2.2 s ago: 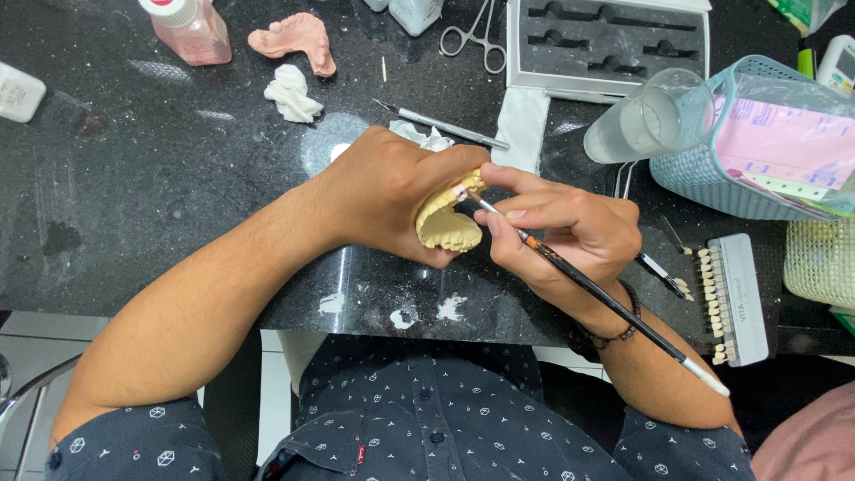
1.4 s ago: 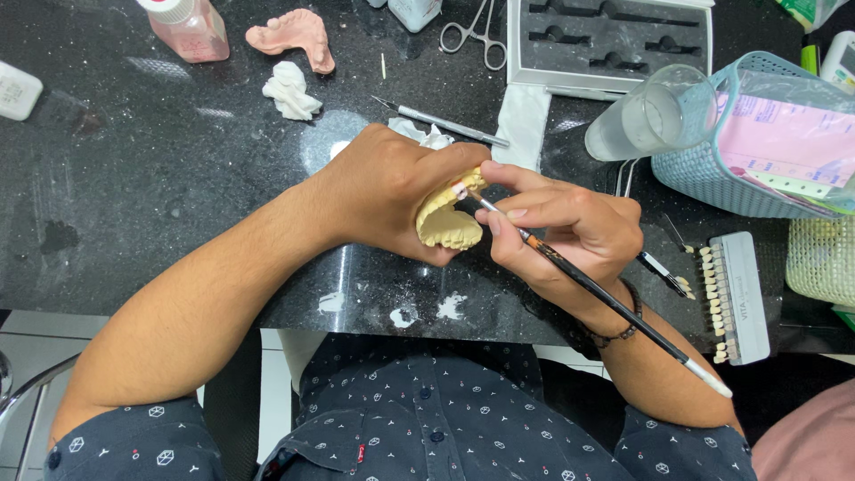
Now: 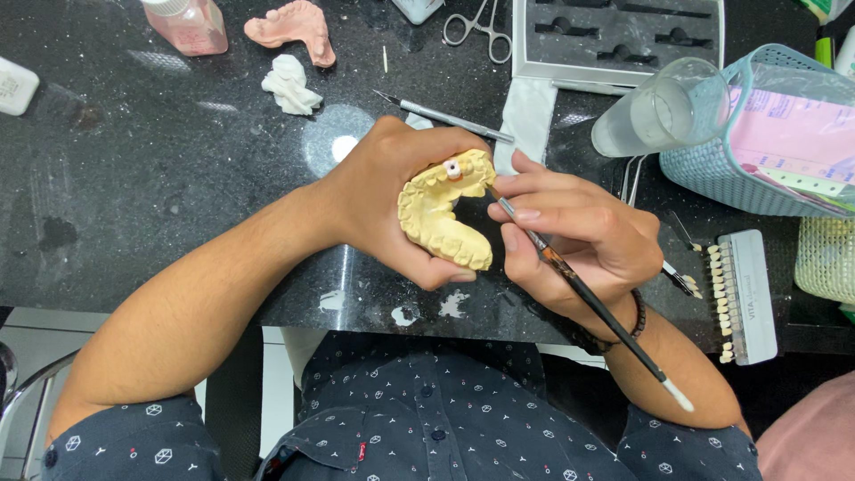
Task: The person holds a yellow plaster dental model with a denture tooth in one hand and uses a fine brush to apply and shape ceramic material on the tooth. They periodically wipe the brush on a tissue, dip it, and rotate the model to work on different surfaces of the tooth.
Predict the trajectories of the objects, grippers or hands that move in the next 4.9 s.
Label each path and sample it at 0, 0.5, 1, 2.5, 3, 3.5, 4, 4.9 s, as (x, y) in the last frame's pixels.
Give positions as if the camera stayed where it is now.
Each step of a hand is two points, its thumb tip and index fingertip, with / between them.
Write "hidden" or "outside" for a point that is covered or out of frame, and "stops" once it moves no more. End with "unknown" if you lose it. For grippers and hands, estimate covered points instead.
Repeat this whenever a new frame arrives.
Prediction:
yellow plaster dental model: (438, 211) (447, 219) (449, 218) (449, 219) (451, 186) (449, 215) (453, 214) (457, 207)
left hand: (462, 272)/(485, 174) (473, 271)/(494, 176) (473, 269)/(492, 176) (473, 265)/(493, 172) (481, 231)/(486, 130) (472, 267)/(501, 168) (471, 258)/(502, 163) (471, 243)/(502, 160)
right hand: (507, 216)/(529, 205) (496, 222)/(522, 214) (488, 224)/(515, 213) (495, 221)/(526, 214) (522, 201)/(554, 200) (513, 220)/(543, 218) (504, 220)/(536, 216) (505, 220)/(536, 216)

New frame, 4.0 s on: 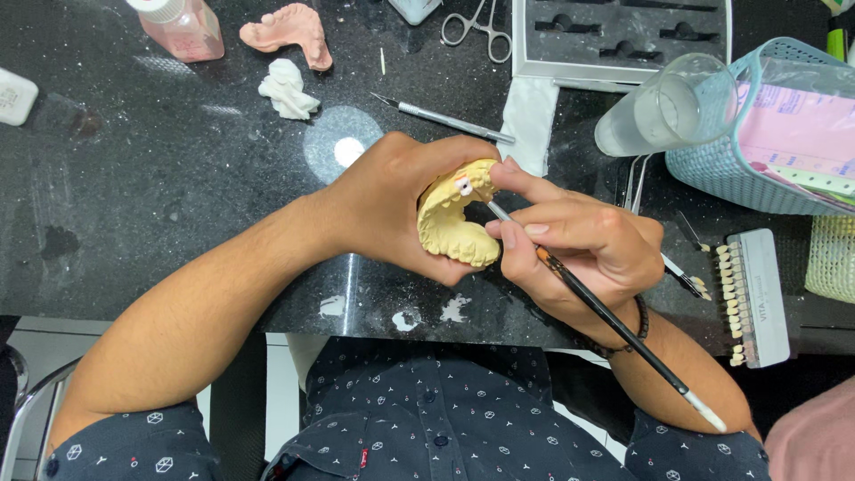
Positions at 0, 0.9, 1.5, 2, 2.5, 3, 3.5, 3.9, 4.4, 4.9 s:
yellow plaster dental model: (452, 215) (456, 208) (456, 208) (455, 210) (453, 210) (452, 208) (453, 208) (454, 207) (451, 213) (436, 238)
fine black-handled brush with white end: (601, 310) (597, 305) (592, 307) (598, 313) (607, 305) (599, 302) (597, 303) (602, 306) (601, 304) (596, 291)
left hand: (470, 261)/(501, 162) (471, 245)/(501, 160) (472, 249)/(502, 159) (470, 251)/(500, 162) (472, 256)/(500, 158) (468, 253)/(497, 157) (467, 253)/(496, 158) (468, 251)/(496, 159) (470, 261)/(496, 167) (441, 315)/(484, 237)
right hand: (503, 221)/(537, 216) (505, 221)/(536, 217) (500, 222)/(537, 220) (515, 222)/(554, 223) (518, 219)/(542, 219) (511, 221)/(537, 218) (506, 225)/(534, 219) (508, 221)/(538, 216) (524, 225)/(554, 218) (538, 224)/(568, 212)

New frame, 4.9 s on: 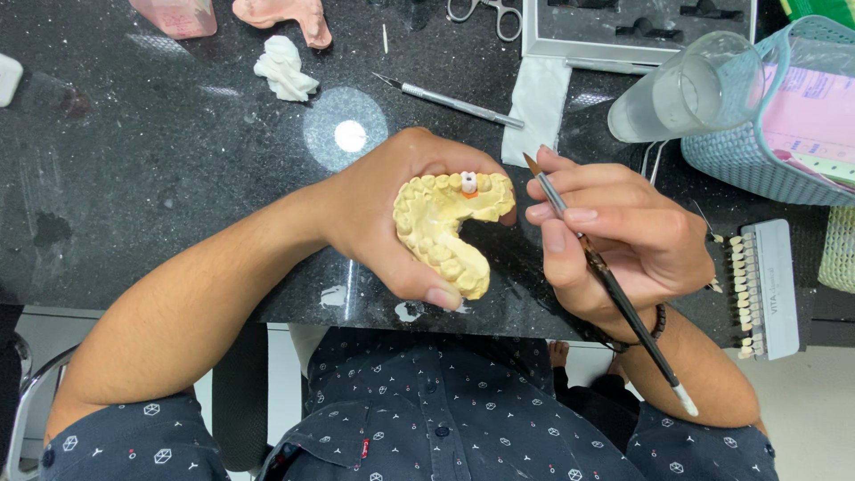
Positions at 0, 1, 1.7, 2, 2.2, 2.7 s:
yellow plaster dental model: (442, 226) (444, 216) (451, 208) (455, 206) (454, 191) (455, 188)
fine black-handled brush with white end: (611, 283) (639, 295) (629, 289) (623, 305) (632, 287) (623, 288)
left hand: (446, 306)/(492, 225) (459, 286)/(491, 218) (473, 274)/(470, 208) (475, 269)/(476, 191) (479, 248)/(498, 146) (481, 241)/(506, 140)
right hand: (550, 212)/(584, 199) (633, 259)/(553, 209) (513, 208)/(545, 215) (510, 214)/(542, 220) (543, 204)/(582, 196) (540, 212)/(578, 206)

